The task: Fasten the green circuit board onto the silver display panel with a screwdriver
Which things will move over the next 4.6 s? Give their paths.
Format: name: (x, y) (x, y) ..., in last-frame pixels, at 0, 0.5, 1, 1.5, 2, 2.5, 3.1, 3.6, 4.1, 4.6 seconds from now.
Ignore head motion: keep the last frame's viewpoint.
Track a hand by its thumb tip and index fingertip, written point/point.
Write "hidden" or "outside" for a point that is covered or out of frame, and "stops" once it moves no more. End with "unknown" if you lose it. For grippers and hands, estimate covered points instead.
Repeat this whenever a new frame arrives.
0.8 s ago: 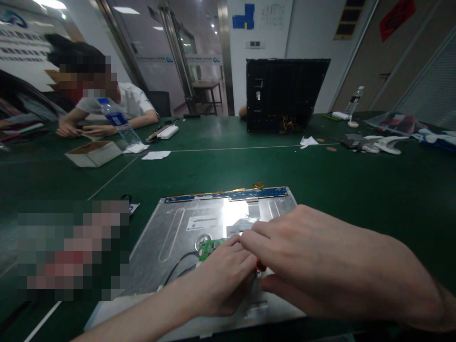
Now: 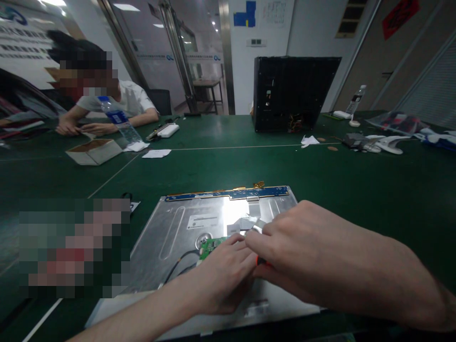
right hand: (262, 265)/(262, 264) (261, 271)/(255, 261) (265, 283)/(250, 263) (265, 268)/(253, 264) (257, 266)/(258, 264) (267, 280)/(250, 268) (268, 283)/(251, 269) (266, 280)/(249, 261) (264, 280)/(250, 261) (261, 278)/(250, 260)

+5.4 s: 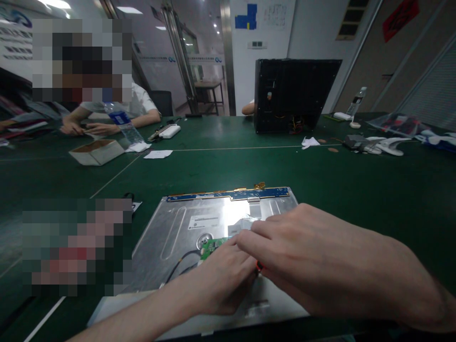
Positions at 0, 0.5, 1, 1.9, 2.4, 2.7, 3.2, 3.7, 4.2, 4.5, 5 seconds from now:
right hand: (268, 272)/(249, 263) (267, 272)/(252, 260) (269, 268)/(252, 262) (257, 269)/(253, 258) (264, 270)/(252, 261) (262, 279)/(247, 261) (262, 279)/(249, 262) (261, 276)/(252, 258) (261, 281)/(248, 261) (265, 274)/(250, 263) (268, 280)/(252, 266)

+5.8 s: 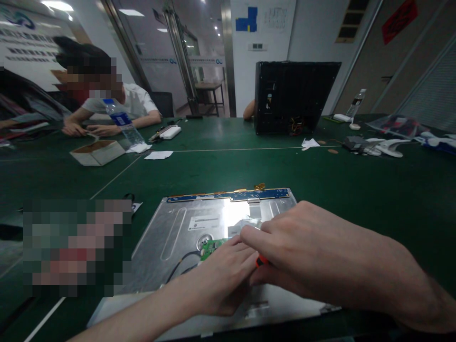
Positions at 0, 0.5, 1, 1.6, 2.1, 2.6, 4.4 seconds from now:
left hand: (245, 290)/(268, 277) (245, 291)/(269, 274) (244, 293)/(267, 274) (244, 291)/(264, 277) (245, 292)/(265, 279) (246, 289)/(264, 279) (251, 277)/(265, 269)
right hand: (258, 269)/(256, 257) (259, 265)/(256, 256) (263, 266)/(253, 259) (270, 273)/(253, 264) (267, 275)/(249, 259) (266, 285)/(249, 263) (267, 277)/(253, 267)

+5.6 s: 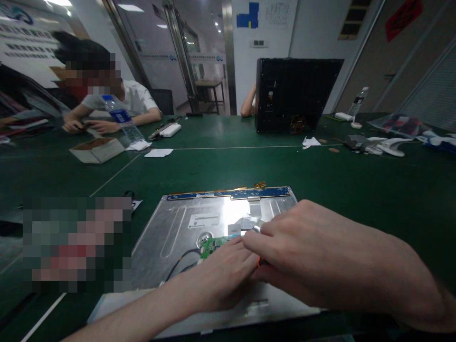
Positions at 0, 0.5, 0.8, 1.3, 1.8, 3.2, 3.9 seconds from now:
red-handled screwdriver: (261, 261) (260, 265) (259, 265) (260, 267) (264, 263) (298, 255) (294, 272)
left hand: (253, 277)/(267, 274) (253, 275)/(269, 265) (253, 275)/(268, 264) (250, 280)/(265, 273) (248, 284)/(267, 273) (137, 287)/(150, 253) (126, 307)/(145, 271)
right hand: (266, 272)/(262, 266) (269, 273)/(255, 265) (271, 269)/(257, 267) (269, 271)/(255, 264) (269, 267)/(259, 263) (297, 251)/(285, 240) (285, 265)/(277, 248)

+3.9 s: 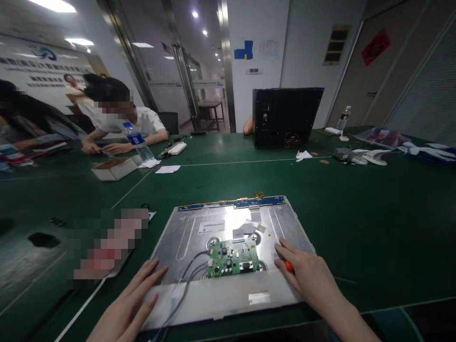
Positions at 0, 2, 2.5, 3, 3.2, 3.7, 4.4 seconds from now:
red-handled screwdriver: (289, 265) (363, 199) (350, 208) (353, 208) (347, 207) (380, 216) (365, 210)
silver display panel with green circuit board: (228, 253) (350, 218) (357, 213) (358, 213) (360, 213) (368, 210) (369, 209)
left hand: (152, 296)/(166, 268) (328, 266)/(310, 231) (337, 257)/(322, 227) (339, 257)/(323, 227) (343, 256)/(327, 225) (340, 252)/(331, 221) (341, 251)/(320, 213)
right hand: (280, 258)/(274, 247) (350, 196)/(353, 201) (347, 208)/(342, 209) (351, 207)/(343, 208) (344, 206)/(339, 207) (370, 216)/(365, 216) (356, 208)/(356, 211)

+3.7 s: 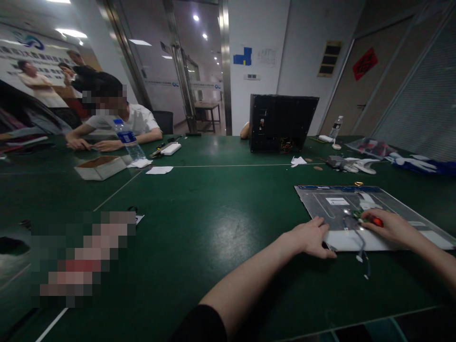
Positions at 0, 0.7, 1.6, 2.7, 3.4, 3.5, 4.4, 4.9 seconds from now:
red-handled screwdriver: (375, 221) (361, 216) hidden hidden (242, 324) (229, 335) (293, 254) (280, 243)
silver display panel with green circuit board: (365, 216) (366, 215) hidden hidden (305, 250) (300, 252) (238, 266) (231, 264)
left hand: (339, 259)/(329, 226) (341, 257)/(318, 218) (329, 278)/(320, 259) (308, 317)/(308, 284) (265, 225)/(266, 210) (262, 226)/(262, 212) (210, 244)/(215, 224) (202, 240)/(210, 223)
right hand: (366, 222)/(361, 222) (353, 213)/(352, 217) unknown

